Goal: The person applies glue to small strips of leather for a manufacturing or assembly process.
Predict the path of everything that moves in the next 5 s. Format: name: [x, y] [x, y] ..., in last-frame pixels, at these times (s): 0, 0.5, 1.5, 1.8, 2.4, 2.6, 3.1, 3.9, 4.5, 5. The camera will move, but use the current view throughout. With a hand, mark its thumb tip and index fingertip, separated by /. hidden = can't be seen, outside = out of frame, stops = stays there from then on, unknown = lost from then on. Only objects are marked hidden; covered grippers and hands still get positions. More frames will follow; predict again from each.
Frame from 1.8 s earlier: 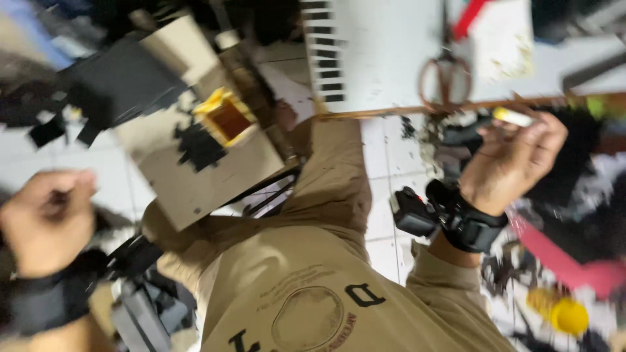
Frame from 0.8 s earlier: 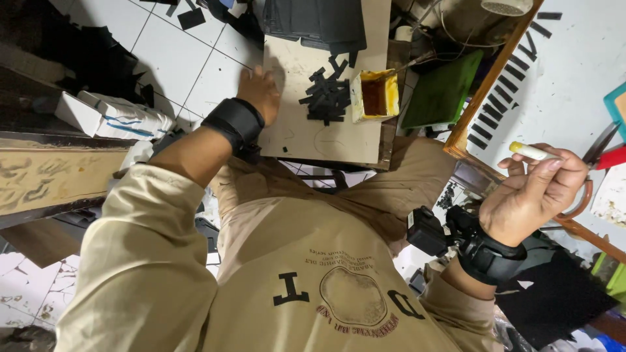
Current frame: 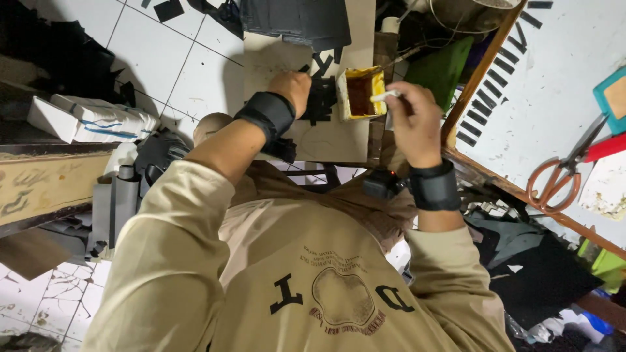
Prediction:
white glue applicator stick: [385, 96] [366, 88] [450, 79] [430, 87] [377, 96] [379, 88] [377, 98] [529, 132] [406, 111] [395, 96]
small black leather strip: hidden [303, 92] [327, 80] [327, 79] [343, 79] [346, 79] [344, 78] [333, 44] [352, 69] [354, 70]
left hand: [297, 94]/[299, 95] [307, 98]/[302, 91] [313, 86]/[328, 74] [317, 88]/[331, 72] [330, 85]/[346, 69] [331, 87]/[345, 76] [325, 84]/[341, 75] [322, 61]/[330, 40] [339, 76]/[343, 66] [341, 78]/[346, 72]
right hand: [389, 98]/[389, 88] [367, 91]/[363, 82] [465, 77]/[464, 62] [448, 88]/[445, 71] [385, 100]/[392, 84] [383, 92]/[389, 77] [381, 103]/[387, 89] [542, 138]/[547, 126] [413, 110]/[426, 102] [398, 102]/[407, 88]

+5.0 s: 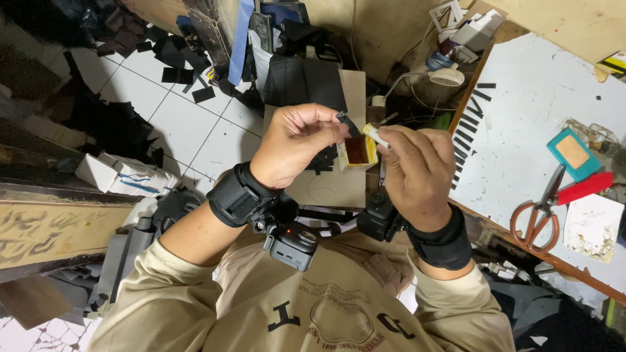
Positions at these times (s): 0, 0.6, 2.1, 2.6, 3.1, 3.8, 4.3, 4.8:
white glue applicator stick: [377, 137] [370, 143] [462, 178] [518, 230] [529, 244] [518, 248] [515, 251] [537, 238]
small black leather strip: [349, 124] [346, 115] [333, 76] [439, 48] [498, 63] [485, 73] [483, 64] [483, 64]
left hand: [340, 129]/[344, 126] [337, 117]/[339, 114] [330, 75]/[331, 69] [430, 40]/[439, 42] [492, 67]/[497, 66] [475, 73]/[480, 73] [476, 73]/[476, 73] unknown
right hand: [379, 142]/[384, 131] [374, 147]/[374, 138] [468, 183]/[471, 175] [524, 235]/[529, 232] [532, 251]/[538, 247] [524, 256]/[527, 254] [519, 259]/[525, 257] [540, 246]/[545, 243]

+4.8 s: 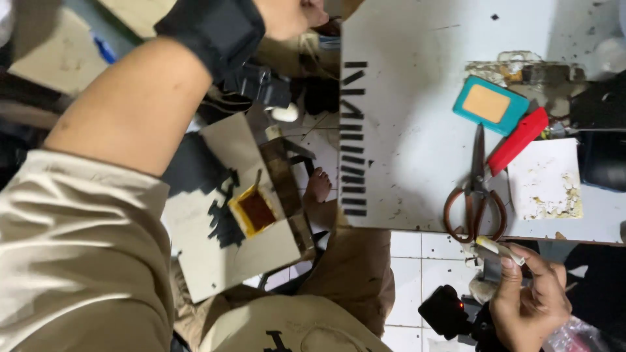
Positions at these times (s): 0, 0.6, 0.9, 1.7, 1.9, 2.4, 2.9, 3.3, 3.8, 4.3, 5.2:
white glue applicator stick: [500, 250] [300, 260] [245, 264] [239, 240] [240, 235] [253, 227] [187, 290] outside outside outside outside
small black leather strip: hidden hidden hidden [221, 238] [215, 240] [179, 259] [166, 287] [130, 325] [126, 332] [116, 341] [115, 316]
right hand: [507, 261]/[511, 253] [314, 262]/[309, 259] [245, 262]/[247, 257] [240, 239]/[234, 235] [241, 234]/[236, 230] [252, 224]/[248, 217] [193, 290]/[181, 281] outside outside outside outside

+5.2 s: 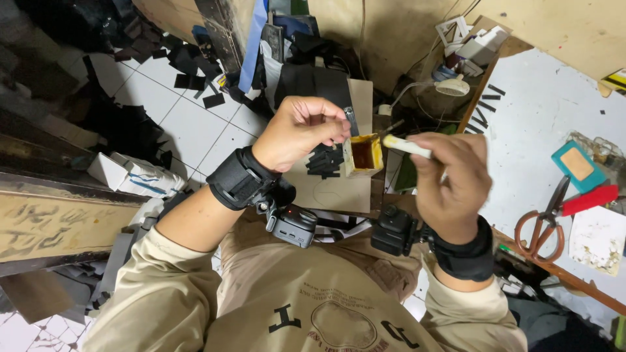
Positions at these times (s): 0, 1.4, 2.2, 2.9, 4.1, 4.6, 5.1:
white glue applicator stick: [407, 147] [368, 139] [523, 195] [531, 253] [513, 259] [524, 256] [504, 204]
small black leather strip: [350, 119] [353, 117] [404, 76] hidden [502, 80] stops
left hand: [341, 124]/[346, 122] [342, 123]/[347, 122] [368, 78]/[371, 80] unknown
right hand: [411, 152]/[418, 142] [372, 143]/[373, 132] [527, 203]/[533, 198] [536, 260]/[539, 256] [514, 265]/[523, 262] [525, 263]/[531, 259] [510, 204]/[515, 196]

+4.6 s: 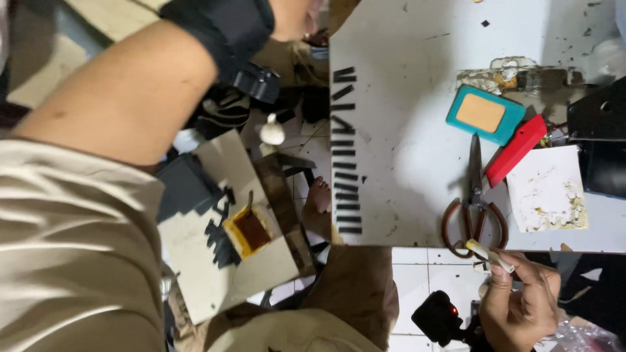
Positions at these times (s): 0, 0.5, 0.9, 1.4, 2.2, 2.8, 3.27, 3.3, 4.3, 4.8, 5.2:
white glue applicator stick: [490, 256] [392, 274] [263, 265] [254, 237] [264, 232] [185, 315] outside outside outside outside outside
small black leather strip: hidden hidden hidden hidden [203, 257] [174, 288] [139, 328] [137, 331] outside outside outside
left hand: [296, 16]/[306, 9] [131, 239]/[132, 245] [201, 253]/[212, 240] [240, 214]/[245, 211] [214, 258]/[208, 254] [169, 301]/[176, 290] [132, 343]/[146, 327] [130, 345]/[143, 329] outside outside outside
right hand: [495, 264]/[499, 258] [399, 273]/[396, 262] [267, 264]/[260, 258] [256, 237]/[251, 231] [264, 226]/[259, 221] [189, 317]/[182, 305] outside outside outside outside outside

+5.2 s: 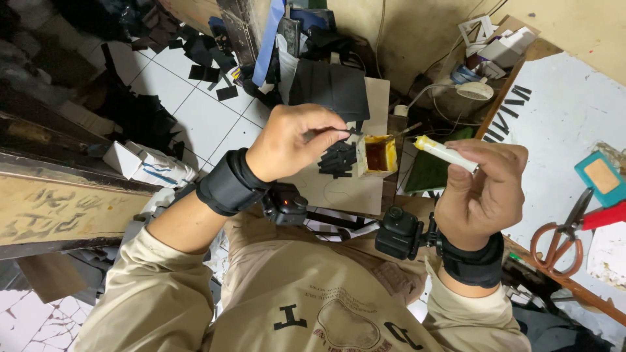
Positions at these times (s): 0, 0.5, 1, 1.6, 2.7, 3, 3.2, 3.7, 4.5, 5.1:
white glue applicator stick: [446, 154] [438, 145] [424, 142] [398, 141] [408, 144] [404, 138] [394, 137] [405, 129] [412, 135] [421, 142]
small black leather strip: [347, 132] [344, 122] [344, 128] [363, 132] [369, 131] [370, 130] [368, 132] [365, 133] [358, 124] [364, 126]
left hand: [341, 137]/[342, 130] [340, 133]/[357, 143] [335, 130]/[352, 128] [347, 135]/[362, 102] [354, 135]/[364, 128] [357, 135]/[361, 136] [358, 136]/[369, 132] [352, 137]/[360, 135] [344, 129]/[350, 125] [349, 133]/[362, 125]
right hand: [449, 158]/[461, 148] [442, 149]/[451, 145] [433, 147]/[439, 137] [411, 145]/[410, 134] [421, 148]/[421, 137] [410, 141]/[414, 133] [396, 140]/[402, 131] [408, 133]/[412, 123] [415, 138]/[419, 130] [424, 145]/[429, 138]

